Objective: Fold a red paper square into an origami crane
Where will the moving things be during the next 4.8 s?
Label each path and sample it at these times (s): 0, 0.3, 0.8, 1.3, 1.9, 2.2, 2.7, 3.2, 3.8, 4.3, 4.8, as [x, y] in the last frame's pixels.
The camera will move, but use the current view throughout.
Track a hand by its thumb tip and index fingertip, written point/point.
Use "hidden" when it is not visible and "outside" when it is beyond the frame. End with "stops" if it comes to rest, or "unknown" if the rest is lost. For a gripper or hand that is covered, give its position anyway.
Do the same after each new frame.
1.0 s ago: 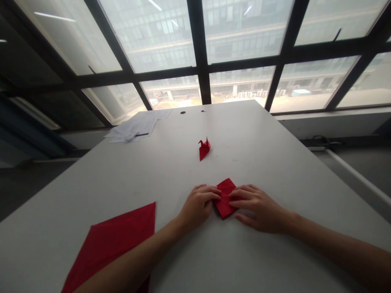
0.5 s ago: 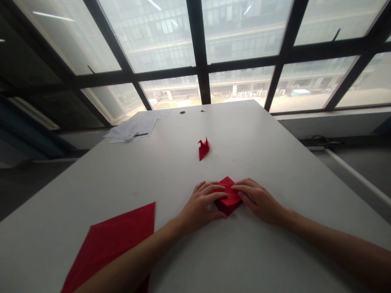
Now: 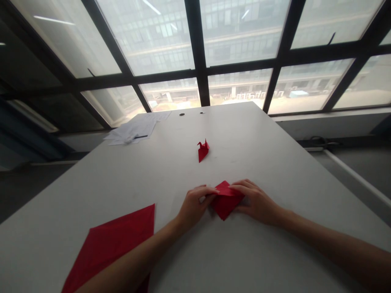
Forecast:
left hand: [215, 194]/[219, 194] [225, 213]/[226, 192] [216, 201]/[224, 201] [221, 206]/[231, 195] [223, 204]/[230, 189] [222, 205]/[229, 187] [225, 211]/[227, 188] [228, 214]/[230, 189] [231, 225]/[230, 189] [229, 232]/[237, 210] [227, 217]/[231, 192]
right hand: [233, 209]/[228, 190] [240, 195]/[239, 195] [243, 196]/[236, 200] [242, 202]/[228, 204] [234, 207]/[225, 188] [236, 206]/[223, 190] [232, 220]/[225, 192] [231, 235]/[223, 197] [235, 224]/[225, 196] [243, 205]/[230, 189] [237, 215]/[226, 191]

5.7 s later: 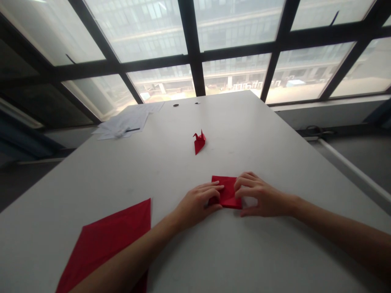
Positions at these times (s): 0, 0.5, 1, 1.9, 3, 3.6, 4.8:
left hand: [221, 208]/[221, 202] [218, 200]/[225, 197] [223, 209]/[230, 199] [223, 207]/[231, 199] [215, 204]/[217, 202] [227, 216]/[232, 196] [207, 182]/[208, 170]
right hand: [242, 216]/[239, 203] [236, 190]/[234, 191] [238, 194]/[232, 195] [243, 186]/[228, 178] [239, 192]/[230, 187] [234, 202]/[235, 193] [231, 217]/[224, 205]

